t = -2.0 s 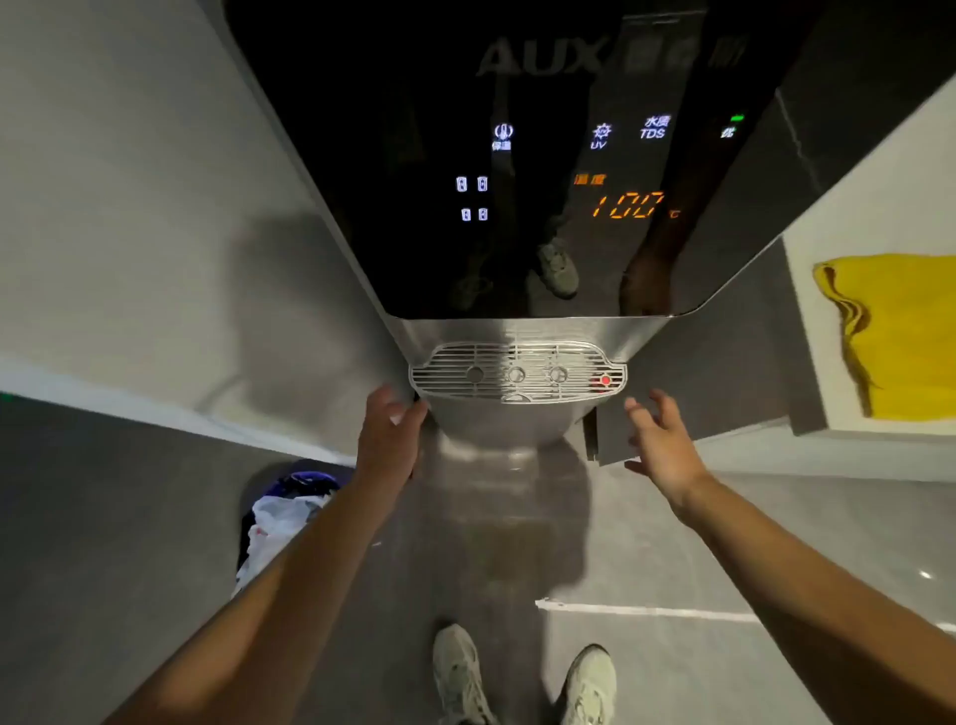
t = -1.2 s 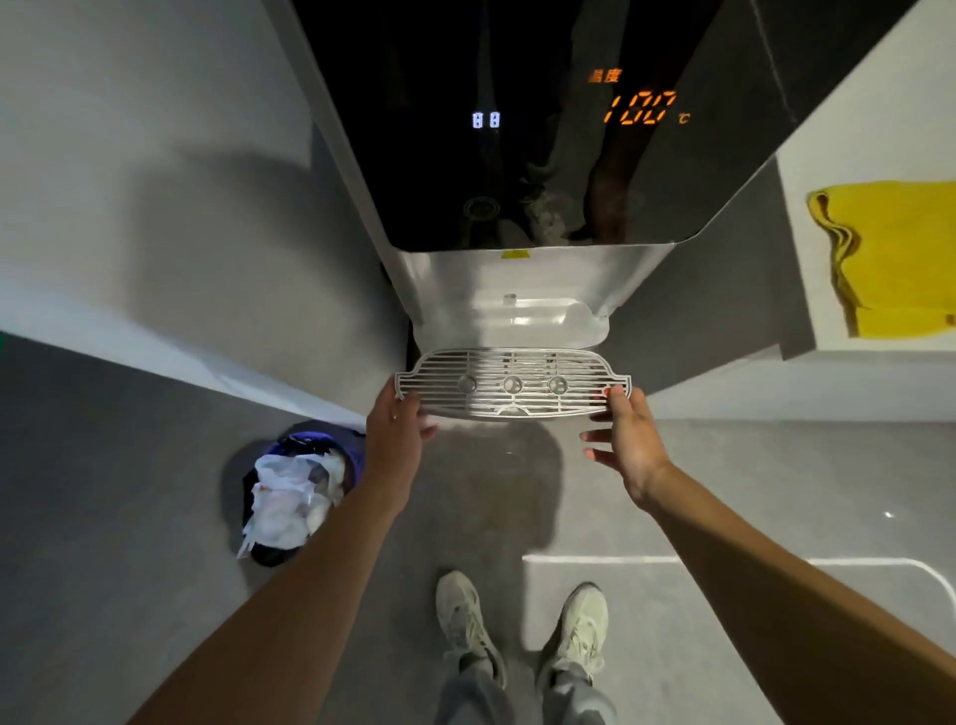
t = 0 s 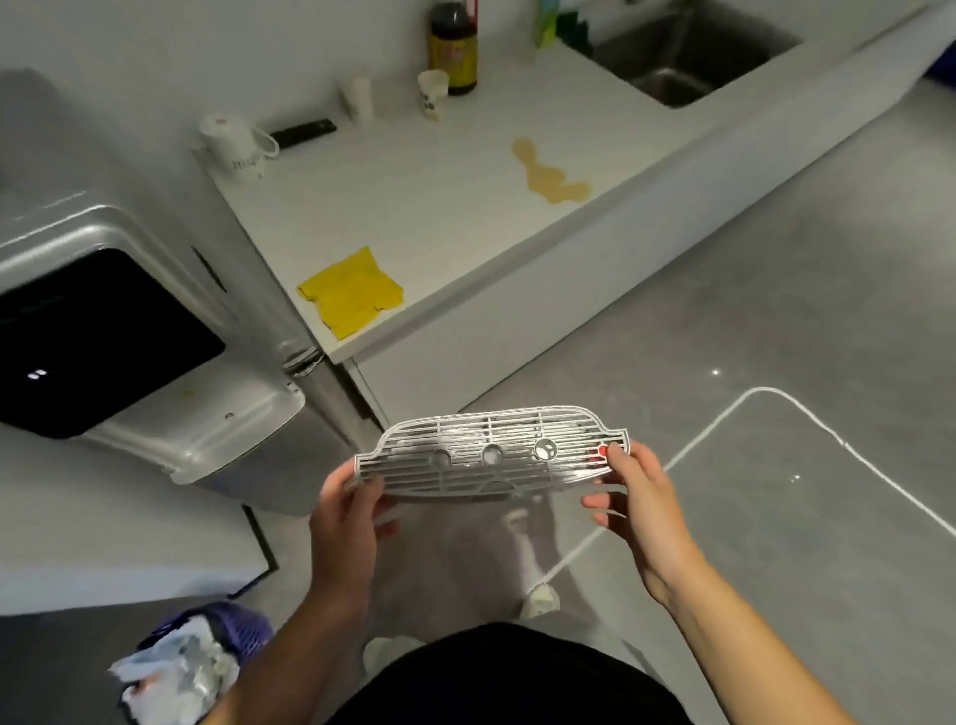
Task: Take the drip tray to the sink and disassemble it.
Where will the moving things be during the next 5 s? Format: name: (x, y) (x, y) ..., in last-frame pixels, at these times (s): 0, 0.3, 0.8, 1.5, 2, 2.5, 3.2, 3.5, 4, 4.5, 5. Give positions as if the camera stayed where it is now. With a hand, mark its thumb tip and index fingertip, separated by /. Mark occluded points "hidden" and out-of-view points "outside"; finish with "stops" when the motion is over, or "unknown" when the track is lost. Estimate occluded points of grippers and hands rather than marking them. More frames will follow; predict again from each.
gray plastic drip tray base: (493, 460) (632, 409) (777, 293) (889, 141) (885, 57) outside outside outside (700, 10) (706, 8) (704, 15)
slotted drip tray grid with red float: (493, 451) (640, 398) (790, 278) (909, 120) (902, 33) outside outside outside outside outside outside
left hand: (374, 479)/(375, 459) (518, 407)/(517, 392) (673, 272)/(673, 259) (802, 129)/(800, 122) (813, 56)/(806, 52) (768, 6)/(759, 1) outside outside/(690, 2) (664, 16)/(668, 25) (665, 18)/(673, 22) (674, 11)/(671, 23)
right hand: (607, 451)/(595, 451) (749, 424)/(729, 423) (884, 326)/(861, 331) outside outside/(940, 72) outside/(862, 6) outside outside outside/(706, 4) outside outside

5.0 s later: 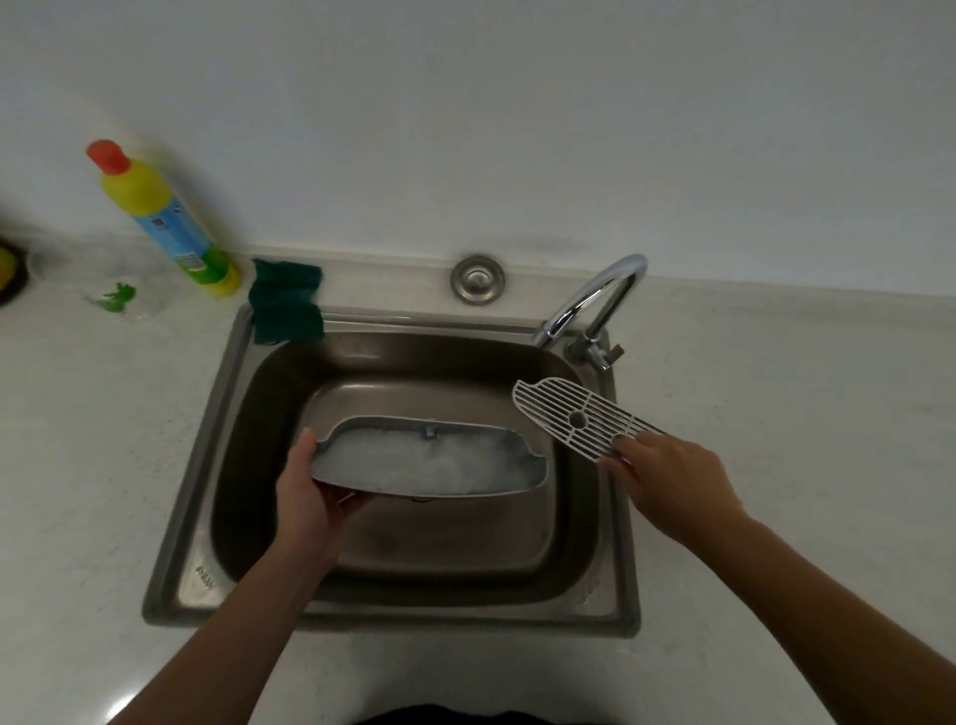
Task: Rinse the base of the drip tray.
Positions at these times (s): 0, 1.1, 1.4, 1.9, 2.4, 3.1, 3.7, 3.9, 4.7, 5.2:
gray plastic drip tray base: (429, 459) (425, 445) (433, 451) (401, 438) (451, 406) (495, 401) (496, 396) (478, 396) (489, 394) (479, 386)
slotted drip tray grid with red float: (615, 438) (686, 502) (692, 504) (682, 488) (658, 456) stops
left hand: (315, 433)/(340, 433) (403, 450)/(376, 403) (442, 509)/(414, 407) (274, 427)/(286, 423) (328, 393)/(354, 400) (372, 379)/(405, 387) (371, 355)/(386, 375) (350, 373)/(369, 376) (367, 414)/(371, 390) (362, 397)/(362, 365)
right hand: (602, 460)/(615, 458) (626, 492)/(635, 492) (607, 488)/(612, 489) (596, 447)/(601, 439) (614, 346)/(625, 358) (625, 373)/(597, 400) (612, 401)/(591, 415) (590, 399)/(576, 403) (605, 390)/(605, 365) (601, 396)/(596, 379)

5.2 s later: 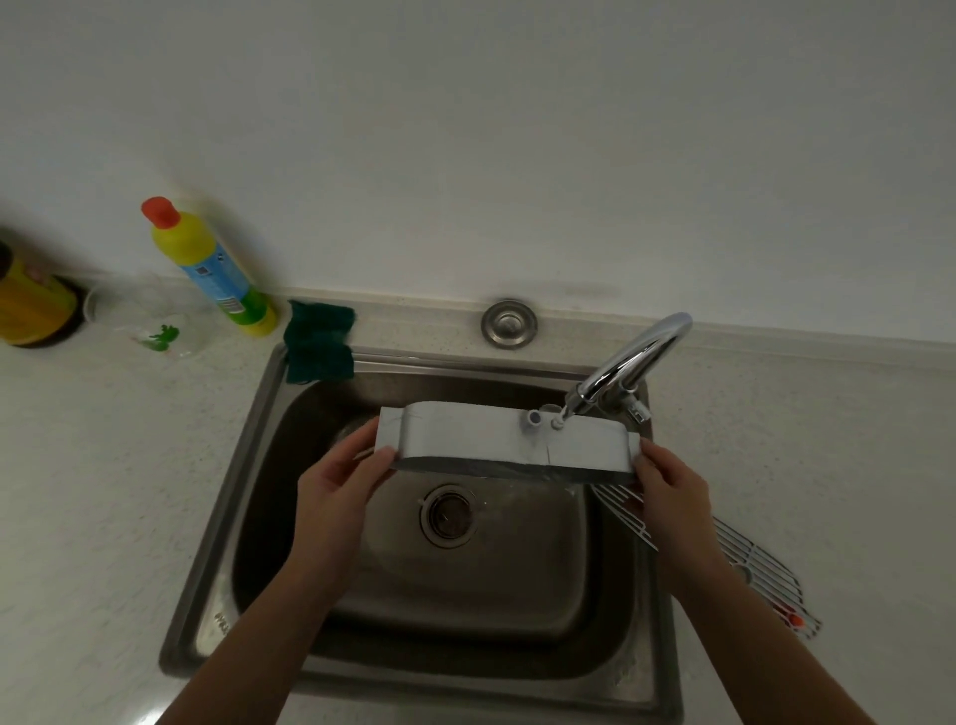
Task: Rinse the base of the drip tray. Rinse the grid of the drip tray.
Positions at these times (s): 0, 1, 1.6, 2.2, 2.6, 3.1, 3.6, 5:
gray plastic drip tray base: (508, 442) (507, 466) (494, 457) (453, 430) (425, 430) (370, 468) (248, 447) (176, 455)
slotted drip tray grid with red float: (701, 549) (701, 549) (701, 549) (675, 544) (677, 547) (696, 567) (513, 575) (420, 561)
left hand: (386, 453)/(387, 419) (385, 460)/(384, 437) (394, 434)/(387, 409) (460, 468)/(469, 388) (403, 441)/(372, 366) (260, 478)/(255, 464) (143, 516)/(140, 518) (309, 526)/(334, 524)
right hand: (639, 457)/(633, 436) (607, 439)/(610, 446) (544, 522)/(595, 433) (611, 450)/(607, 422) (608, 450)/(604, 426) (604, 488)/(607, 481) (596, 492)/(589, 491) (561, 541)/(550, 525)

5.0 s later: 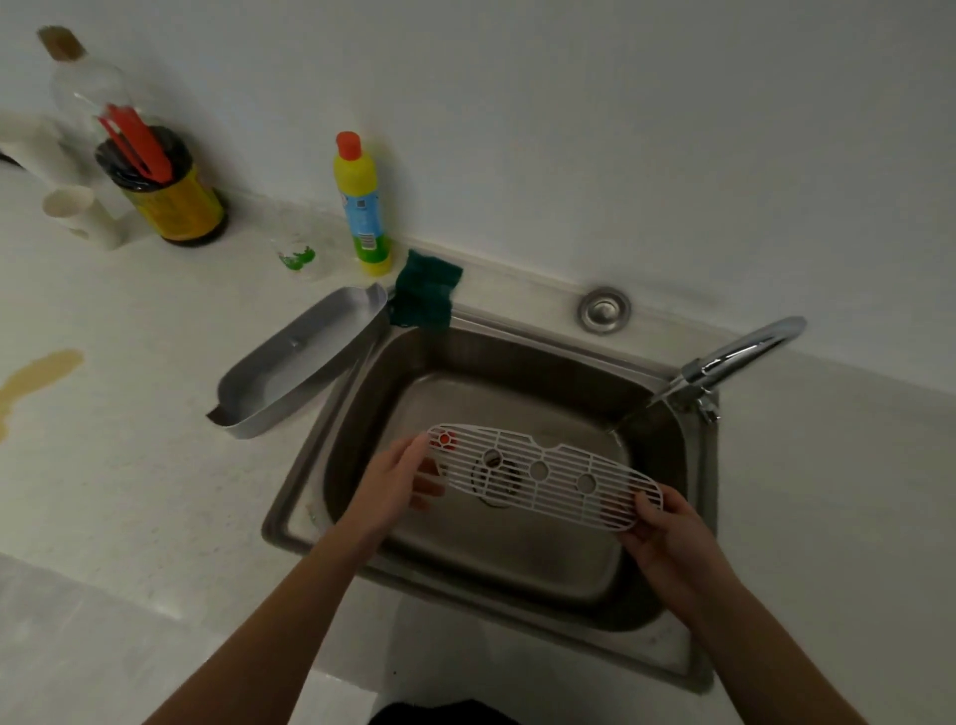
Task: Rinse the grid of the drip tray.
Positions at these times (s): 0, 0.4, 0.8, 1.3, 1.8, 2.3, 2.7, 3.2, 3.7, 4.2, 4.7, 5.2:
slotted drip tray grid with red float: (539, 475) (586, 449) (621, 410) (581, 404) (561, 406) (642, 416) (642, 434) (598, 398) (587, 417) (583, 451) (614, 424) (603, 425)
left hand: (424, 437)/(440, 442) (482, 404)/(490, 414) (506, 379)/(522, 388) (466, 403)/(475, 394) (442, 418)/(454, 418) (539, 367)/(545, 344) (534, 400)/(537, 395) (489, 393)/(492, 392) (572, 426)/(572, 406) (586, 427)/(596, 444) (582, 440)/(594, 420) (511, 407)/(521, 403)
right hand: (635, 502)/(628, 486) (667, 489)/(664, 489) (724, 440)/(700, 447) (681, 434)/(674, 422) (662, 424)/(650, 424) (736, 478)/(744, 453) (743, 467)/(738, 457) (703, 437)/(698, 427) (617, 526)/(634, 517) (670, 455)/(666, 458) (660, 421)/(663, 416) (674, 467)/(669, 448)

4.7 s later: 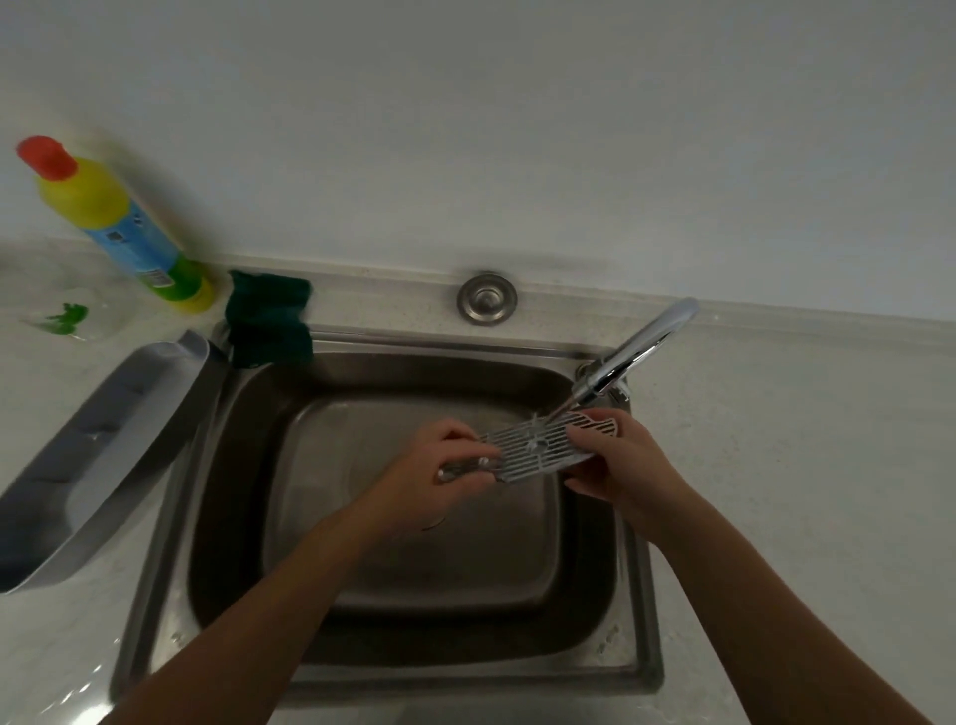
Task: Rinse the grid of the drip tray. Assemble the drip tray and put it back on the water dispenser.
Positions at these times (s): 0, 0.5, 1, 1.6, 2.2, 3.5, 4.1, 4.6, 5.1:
gray plastic drip tray base: (105, 462) (105, 462) (105, 462) (105, 462) (105, 462) (99, 453) (35, 573) (9, 591) (10, 588)
slotted drip tray grid with red float: (515, 453) (503, 460) (463, 439) (368, 453) (386, 515) (241, 534) (65, 567) outside outside
left hand: (486, 474)/(496, 443) (397, 453)/(409, 443) (369, 471)/(385, 464) (293, 456)/(301, 451) (299, 547)/(310, 560) (81, 554)/outside outside outside outside
right hand: (566, 431)/(569, 420) (589, 480)/(581, 456) (613, 446)/(597, 447) (607, 410)/(605, 397) (586, 573)/(578, 563) (241, 605)/(318, 489) (82, 618)/(134, 492) (44, 625)/(76, 502) (33, 607)/(77, 482)

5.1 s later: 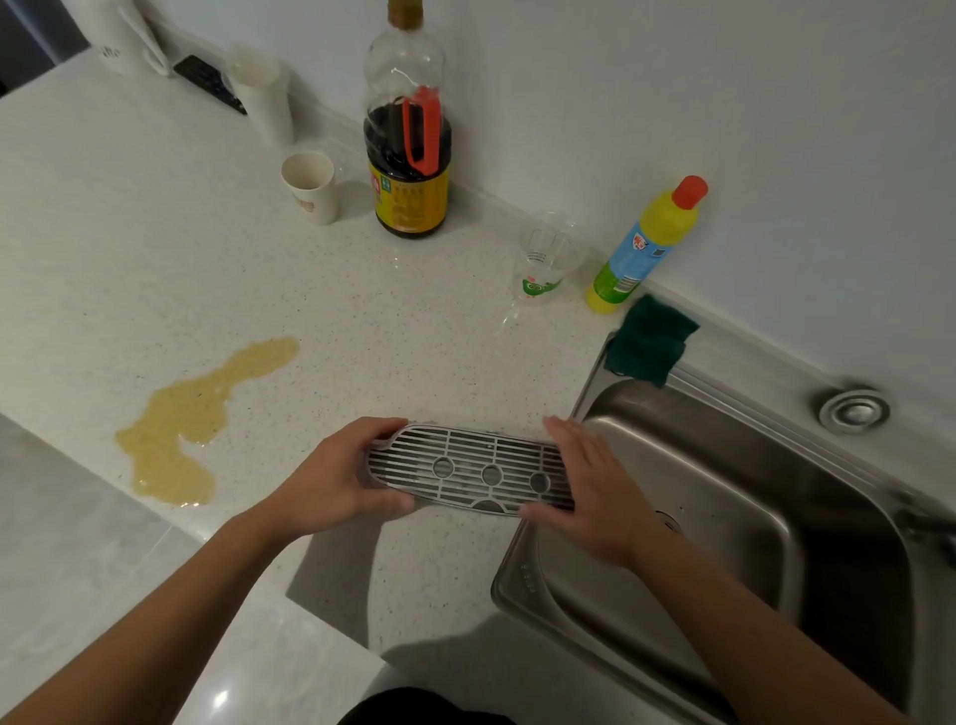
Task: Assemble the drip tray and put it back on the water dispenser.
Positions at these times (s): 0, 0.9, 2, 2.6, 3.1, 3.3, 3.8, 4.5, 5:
gray plastic drip tray base: (485, 475) (490, 478) outside outside outside outside outside outside outside
slotted drip tray grid with red float: (490, 469) (491, 472) outside outside outside outside outside outside outside
left hand: (414, 492)/(414, 426) (383, 451)/(377, 472) outside outside outside outside outside outside outside
right hand: (521, 503)/(546, 419) (573, 490)/(579, 490) outside outside outside outside outside outside outside

